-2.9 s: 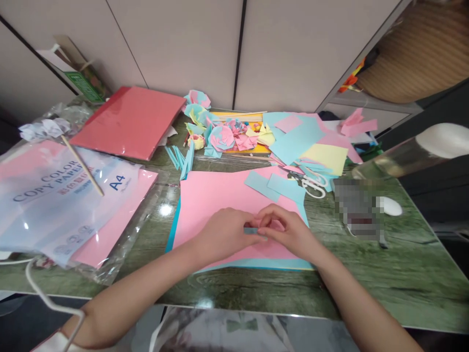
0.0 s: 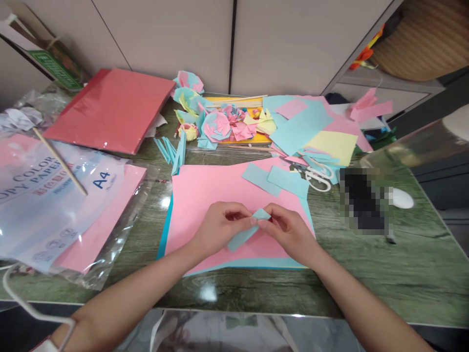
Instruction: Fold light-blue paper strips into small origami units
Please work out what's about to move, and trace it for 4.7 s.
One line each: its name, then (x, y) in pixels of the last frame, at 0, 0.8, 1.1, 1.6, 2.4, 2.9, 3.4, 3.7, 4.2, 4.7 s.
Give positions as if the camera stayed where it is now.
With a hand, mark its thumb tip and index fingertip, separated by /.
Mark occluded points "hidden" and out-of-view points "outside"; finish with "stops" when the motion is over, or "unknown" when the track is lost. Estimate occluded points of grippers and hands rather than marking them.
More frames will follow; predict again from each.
light-blue paper strip: (247, 231) (265, 197) (266, 200) (265, 198) (262, 195) (259, 195) (264, 196) (265, 197) (258, 198) (253, 221)
left hand: (257, 220)/(256, 226) (256, 218)/(253, 221) (256, 220)/(254, 223) (260, 228)/(255, 231) (257, 227)/(256, 233) (257, 223)/(253, 228) (258, 223)/(253, 228) (256, 223)/(252, 228) (257, 225)/(253, 224) (250, 210)/(246, 199)
right hand: (259, 221)/(261, 225) (273, 223)/(265, 223) (266, 225)/(265, 218) (264, 218)/(266, 216) (261, 218)/(262, 215) (260, 219)/(270, 208) (261, 219)/(265, 226) (263, 216)/(265, 226) (261, 221)/(264, 231) (263, 224)/(261, 197)

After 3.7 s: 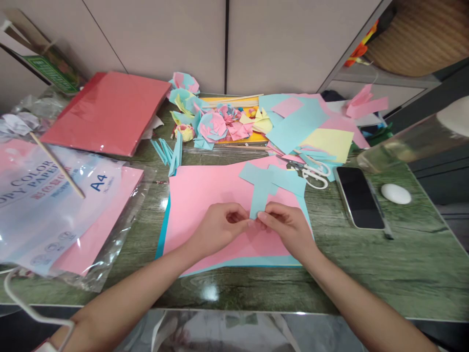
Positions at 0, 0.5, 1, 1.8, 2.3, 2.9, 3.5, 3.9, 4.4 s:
light-blue paper strip: (260, 196) (253, 197) (248, 220) (252, 225) (255, 232) stops
left hand: (252, 222)/(249, 227) (253, 224)/(249, 223) (246, 210)/(242, 199) (244, 206)/(245, 206) (252, 214)/(252, 215) (251, 213)/(252, 217) (249, 212)/(249, 217) (252, 212)/(250, 217) (253, 215)/(251, 219)
right hand: (259, 214)/(262, 225) (257, 219)/(260, 230) (259, 222)/(256, 195) (264, 224)/(247, 216) (255, 216)/(263, 220) (254, 217)/(263, 220) (255, 220)/(262, 222) stops

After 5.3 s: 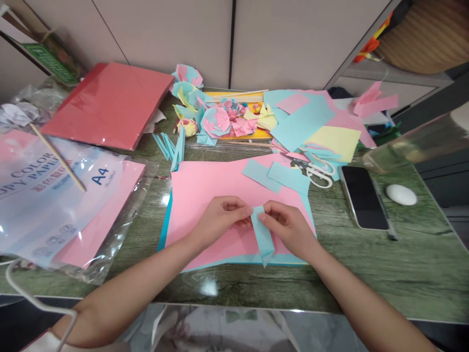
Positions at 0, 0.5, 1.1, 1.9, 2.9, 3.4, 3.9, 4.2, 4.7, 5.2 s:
light-blue paper strip: (262, 235) (263, 237) (265, 213) (274, 193) (272, 194) (271, 195) (272, 195) (273, 196) (269, 194) (267, 198)
left hand: (255, 210)/(254, 217) (255, 214)/(254, 219) (258, 217)/(260, 214) (261, 217)/(257, 217) (258, 214)/(255, 207) stops
right hand: (260, 215)/(267, 224) (259, 216)/(268, 228) (271, 221)/(266, 216) (267, 215)/(271, 211) (262, 209)/(265, 216) (261, 209)/(265, 218) (262, 209)/(265, 218) (262, 209)/(266, 219) (260, 214)/(258, 215) (260, 212)/(259, 217)

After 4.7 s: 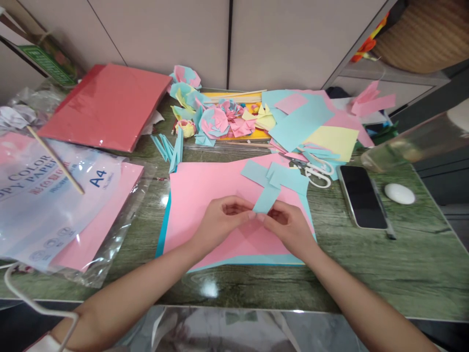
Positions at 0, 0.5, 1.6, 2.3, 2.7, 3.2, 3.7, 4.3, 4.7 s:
light-blue paper strip: (267, 195) (265, 198) (267, 195) (266, 196) (268, 198) (272, 200) (268, 199) (249, 215) (240, 211)
left hand: (256, 214)/(255, 210) (255, 214)/(255, 208) (257, 219)/(256, 213) (255, 215)/(256, 211) (255, 215)/(258, 213) (254, 220)/(257, 213) (255, 220)/(256, 208) (228, 212)/(234, 210) (218, 212)/(225, 206)
right hand: (258, 215)/(257, 216) (258, 213)/(257, 218) (260, 211)/(261, 218) (256, 216)/(257, 216) (257, 216)/(259, 218) (258, 216)/(261, 220) (258, 216)/(260, 219) (272, 210)/(263, 202) (262, 213)/(255, 208)

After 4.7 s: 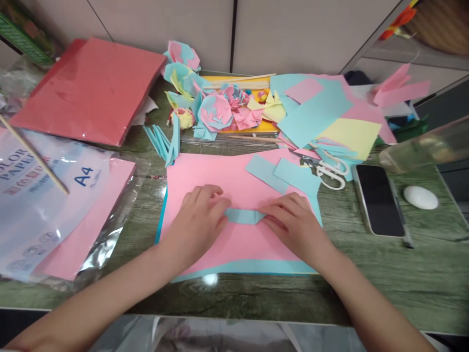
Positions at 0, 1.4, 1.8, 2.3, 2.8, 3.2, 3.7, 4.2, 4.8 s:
right hand: (268, 219)/(261, 212) (273, 218)/(261, 209) (270, 221)/(260, 215) (269, 219)/(260, 215) (266, 218)/(258, 217) (265, 216)/(260, 214) (262, 215)/(260, 212) (261, 211)/(262, 213) (259, 210)/(261, 212)

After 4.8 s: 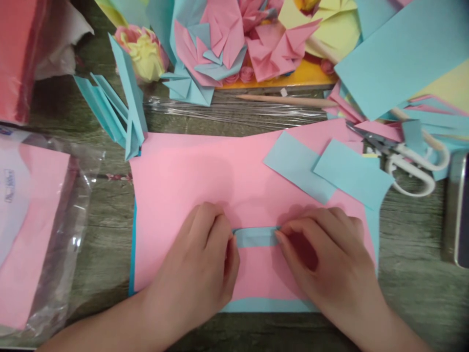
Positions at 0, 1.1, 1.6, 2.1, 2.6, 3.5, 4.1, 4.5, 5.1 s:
light-blue paper strip: (256, 237) (258, 236) (255, 235) (252, 236) (255, 237) (258, 243) (258, 252) (261, 253) (261, 243)
left hand: (229, 241)/(230, 248) (223, 244)/(249, 232) (248, 276)/(255, 245) (253, 280)/(260, 246) (261, 289)/(262, 244) (243, 252)/(249, 234) (241, 255)/(246, 241) (237, 263)/(242, 262) (230, 256)/(238, 251)
right hand: (283, 234)/(287, 236) (284, 231)/(284, 228) (285, 233)/(284, 226) (286, 234)/(285, 225) (289, 236)/(288, 231) (282, 237)/(283, 227) (279, 252)/(275, 239) (293, 260)/(282, 254) (291, 256)/(286, 246)

